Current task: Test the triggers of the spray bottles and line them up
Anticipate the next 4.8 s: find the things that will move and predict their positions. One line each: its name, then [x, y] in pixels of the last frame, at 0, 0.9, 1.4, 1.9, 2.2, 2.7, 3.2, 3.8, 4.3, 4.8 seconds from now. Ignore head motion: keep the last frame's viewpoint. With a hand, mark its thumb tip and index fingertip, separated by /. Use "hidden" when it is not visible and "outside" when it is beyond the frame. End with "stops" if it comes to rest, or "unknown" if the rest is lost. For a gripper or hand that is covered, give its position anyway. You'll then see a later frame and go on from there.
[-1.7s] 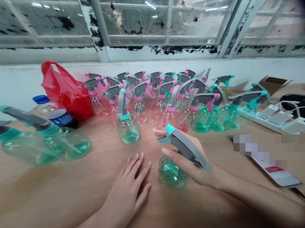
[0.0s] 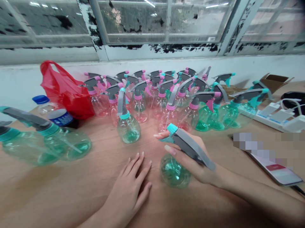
green spray bottle: [177, 162] [177, 163] [131, 183] [101, 157] [103, 142] [100, 131] [99, 130] [95, 134] stops
green spray bottle: [128, 125] [128, 125] [128, 125] [128, 125] [128, 125] [127, 128] [131, 131] [144, 154] [172, 178] [176, 168]
left hand: [149, 181]/[152, 163] [150, 186]/[150, 161] [148, 204]/[129, 164] [108, 163]/[96, 147] [109, 147]/[95, 134] [108, 133]/[91, 115] [107, 135]/[84, 115] [102, 142]/[71, 120] [167, 205]/[160, 168] [182, 200]/[168, 157]
right hand: [167, 150]/[159, 139] [167, 151]/[166, 135] [102, 179]/[108, 151] [92, 165]/[113, 142] [130, 130]/[141, 125] [112, 131]/[127, 114] [121, 135]/[128, 122] [142, 168]/[135, 142] [162, 206]/[159, 163] [170, 169]/[172, 143]

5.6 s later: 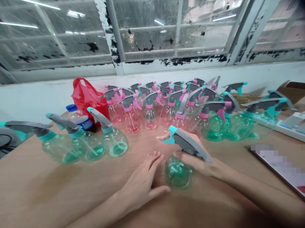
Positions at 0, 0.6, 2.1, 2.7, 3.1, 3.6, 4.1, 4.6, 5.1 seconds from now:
green spray bottle: [180, 163] [183, 159] [182, 158] [182, 158] stops
left hand: [168, 191]/[165, 157] [165, 186]/[164, 158] [165, 183]/[165, 159] [165, 183]/[164, 160] [165, 183]/[164, 160] [166, 183]/[164, 159] [165, 183]/[164, 160] stops
right hand: [178, 154]/[167, 145] [174, 148]/[181, 153] [173, 151]/[164, 139] [174, 150]/[165, 139] [174, 147]/[175, 150] [174, 147]/[166, 135] [174, 151]/[168, 144] [175, 149]/[185, 155] [175, 150]/[166, 140]

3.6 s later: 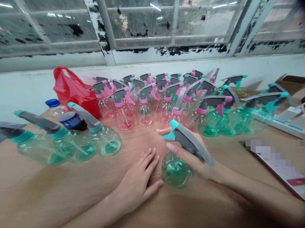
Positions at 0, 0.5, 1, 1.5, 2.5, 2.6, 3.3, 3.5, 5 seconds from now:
green spray bottle: [179, 162] [179, 164] [181, 166] [180, 165] [182, 168] [182, 169] [183, 174] [190, 178] [137, 140]
left hand: [161, 182]/[159, 157] [160, 181]/[160, 158] [160, 180]/[159, 158] [160, 180]/[160, 158] [160, 180]/[160, 158] [160, 179]/[160, 157] [144, 136]/[143, 125] [135, 116]/[131, 107] unknown
right hand: [169, 148]/[161, 135] [169, 152]/[163, 145] [170, 151]/[181, 158] [170, 152]/[160, 140] [169, 154]/[161, 142] [169, 156]/[160, 142] [177, 172]/[173, 154] [182, 173]/[178, 158] [129, 134]/[137, 136]

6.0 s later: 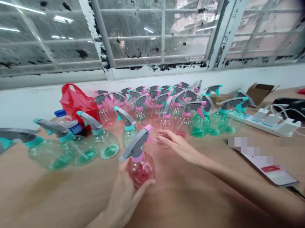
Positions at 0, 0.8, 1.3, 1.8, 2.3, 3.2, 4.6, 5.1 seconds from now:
pink spray bottle: [146, 165] [184, 153] [176, 148] [176, 145] [176, 144] [175, 146] [177, 150] [178, 150]
right hand: [160, 137]/[155, 132] [181, 141]/[170, 129] [176, 141]/[164, 132] [168, 135]/[165, 129] [169, 134]/[178, 138] [168, 144]/[163, 133] [169, 141]/[167, 138] [171, 140]/[171, 141]

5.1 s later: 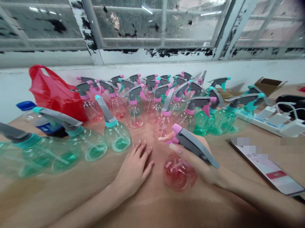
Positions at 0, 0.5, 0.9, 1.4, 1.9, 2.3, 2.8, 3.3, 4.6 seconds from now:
pink spray bottle: [181, 165] [181, 165] [181, 166] [182, 168] [181, 168] [181, 168] [182, 168] [177, 170] [142, 130]
left hand: [152, 161]/[152, 150] [152, 161]/[152, 150] [152, 161]/[152, 151] [152, 161]/[152, 151] [152, 161]/[153, 151] [152, 161]/[153, 151] [152, 160]/[153, 150] [152, 168]/[152, 155] [135, 186]/[141, 172]
right hand: [172, 148]/[171, 150] [171, 150]/[167, 146] [171, 149]/[166, 145] [171, 152]/[171, 153] [172, 151]/[174, 155] [169, 151]/[169, 149] [169, 153]/[165, 143] [173, 184]/[172, 150] [139, 138]/[147, 120]

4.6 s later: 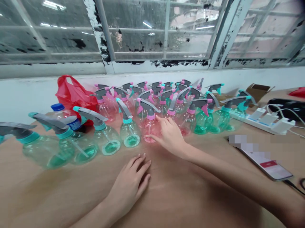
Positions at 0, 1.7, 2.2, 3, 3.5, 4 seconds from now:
pink spray bottle: [171, 117] [189, 161] [196, 168] [191, 144] [190, 138] [191, 134]
left hand: [147, 174]/[151, 163] [183, 181]/[174, 145] [191, 192]/[183, 153] [168, 185]/[171, 153] [168, 180]/[170, 155] [168, 178]/[170, 155]
right hand: [150, 133]/[156, 118] [194, 174]/[184, 155] [191, 177]/[182, 135] [181, 133]/[186, 135] [180, 131]/[188, 136] [180, 132]/[189, 135]

